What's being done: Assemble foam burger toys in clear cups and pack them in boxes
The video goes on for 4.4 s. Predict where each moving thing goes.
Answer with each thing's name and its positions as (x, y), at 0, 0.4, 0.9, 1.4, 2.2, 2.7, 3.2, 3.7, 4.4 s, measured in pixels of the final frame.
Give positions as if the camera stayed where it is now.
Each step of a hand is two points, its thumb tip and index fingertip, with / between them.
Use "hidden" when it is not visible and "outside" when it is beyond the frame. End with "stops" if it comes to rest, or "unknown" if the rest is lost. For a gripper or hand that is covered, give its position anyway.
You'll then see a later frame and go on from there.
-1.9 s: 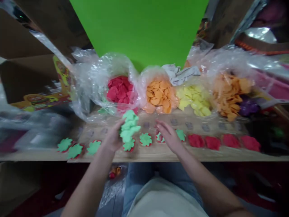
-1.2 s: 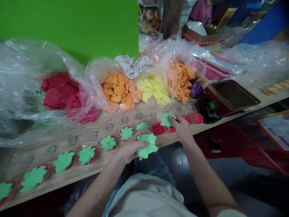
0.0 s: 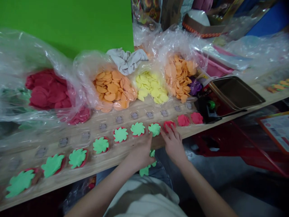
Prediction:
bunch of green foam lettuce pieces: (147, 167) (148, 166) (156, 147) (157, 150) (165, 158) (170, 142) (176, 142) (179, 143) (177, 149)
green foam lettuce piece: hidden hidden hidden (168, 128) (169, 125) (171, 123) stops
green foam lettuce piece: hidden hidden hidden hidden hidden hidden (194, 118) (186, 118) (183, 118)
left hand: (153, 159)/(153, 133) (153, 161)/(155, 134) (163, 147)/(158, 132) (166, 144)/(162, 132) (169, 152)/(169, 127) (174, 138)/(173, 126) (184, 137)/(179, 127) (184, 139)/(181, 118) (182, 144)/(183, 125)
right hand: (168, 138)/(161, 128) (164, 132)/(157, 123) (163, 136)/(160, 130) (174, 124)/(173, 123) (180, 138)/(174, 127) (183, 132)/(178, 128) (197, 118)/(196, 116) (191, 126)/(193, 117) (186, 124)/(188, 116)

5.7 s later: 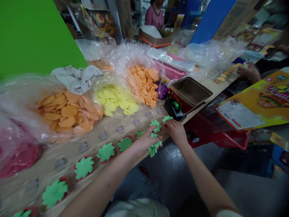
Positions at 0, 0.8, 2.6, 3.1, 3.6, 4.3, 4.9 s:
bunch of green foam lettuce pieces: (154, 146) (162, 150) hidden hidden hidden hidden hidden
bunch of orange foam slices: hidden hidden hidden hidden hidden (147, 97) (141, 123)
left hand: (161, 140)/(158, 127) (167, 145)/(164, 124) outside unknown
right hand: (168, 127)/(165, 123) (177, 130)/(174, 118) (53, 178)/(37, 182) (127, 107)/(125, 106) (134, 94)/(138, 89) (148, 98)/(149, 96) (142, 119)/(140, 115)

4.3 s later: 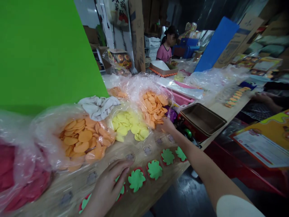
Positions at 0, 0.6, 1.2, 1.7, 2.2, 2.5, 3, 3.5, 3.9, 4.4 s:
bunch of orange foam slices: (159, 122) (157, 156) (181, 180) (184, 178) (185, 177) (185, 169) (166, 176) (167, 186) (171, 196) (169, 189)
orange foam slice: hidden hidden hidden hidden hidden hidden (175, 159) (170, 156) stops
left hand: (128, 172)/(133, 166) (152, 146)/(160, 148) (187, 175)/(186, 172) unknown
right hand: (160, 124)/(160, 121) (159, 153)/(156, 147) (188, 163)/(183, 159) (190, 152)/(188, 148) (196, 163)/(189, 152) (195, 162)/(190, 151) (180, 160)/(178, 159) (183, 169)/(175, 159) (182, 171)/(172, 161) (177, 179)/(172, 172)

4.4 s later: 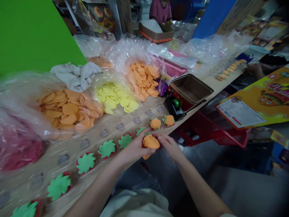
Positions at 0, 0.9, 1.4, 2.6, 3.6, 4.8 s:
bunch of orange foam slices: (150, 145) (141, 153) (141, 148) (130, 151) hidden hidden
orange foam slice: hidden (148, 139) (146, 143) (152, 131) (142, 132) (141, 134)
left hand: (155, 151)/(151, 130) (144, 147)/(144, 142) (140, 140)/(142, 143) (127, 146)/(131, 138) (137, 150)/(139, 134) (133, 153)/(139, 136)
right hand: (159, 138)/(155, 134) (150, 132)/(150, 134) (148, 140)/(146, 136) (155, 131)/(155, 128) (145, 131)/(147, 127) (146, 137)/(147, 132)

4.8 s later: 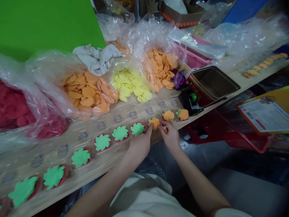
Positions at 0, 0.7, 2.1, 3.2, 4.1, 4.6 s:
bunch of orange foam slices: hidden (140, 133) hidden hidden outside outside
left hand: (145, 140)/(152, 125) (138, 132)/(137, 129) (134, 142)/(131, 128) (140, 138)/(142, 131) outside outside
right hand: (160, 127)/(160, 122) (145, 130)/(145, 133) (148, 137)/(142, 128) (167, 118)/(170, 110) (65, 205)/(52, 195) outside/(39, 216)

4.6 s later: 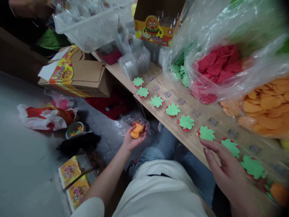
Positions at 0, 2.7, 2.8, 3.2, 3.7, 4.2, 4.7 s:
bunch of orange foam slices: (137, 130) hidden hidden outside (286, 196) (278, 191) (266, 178)

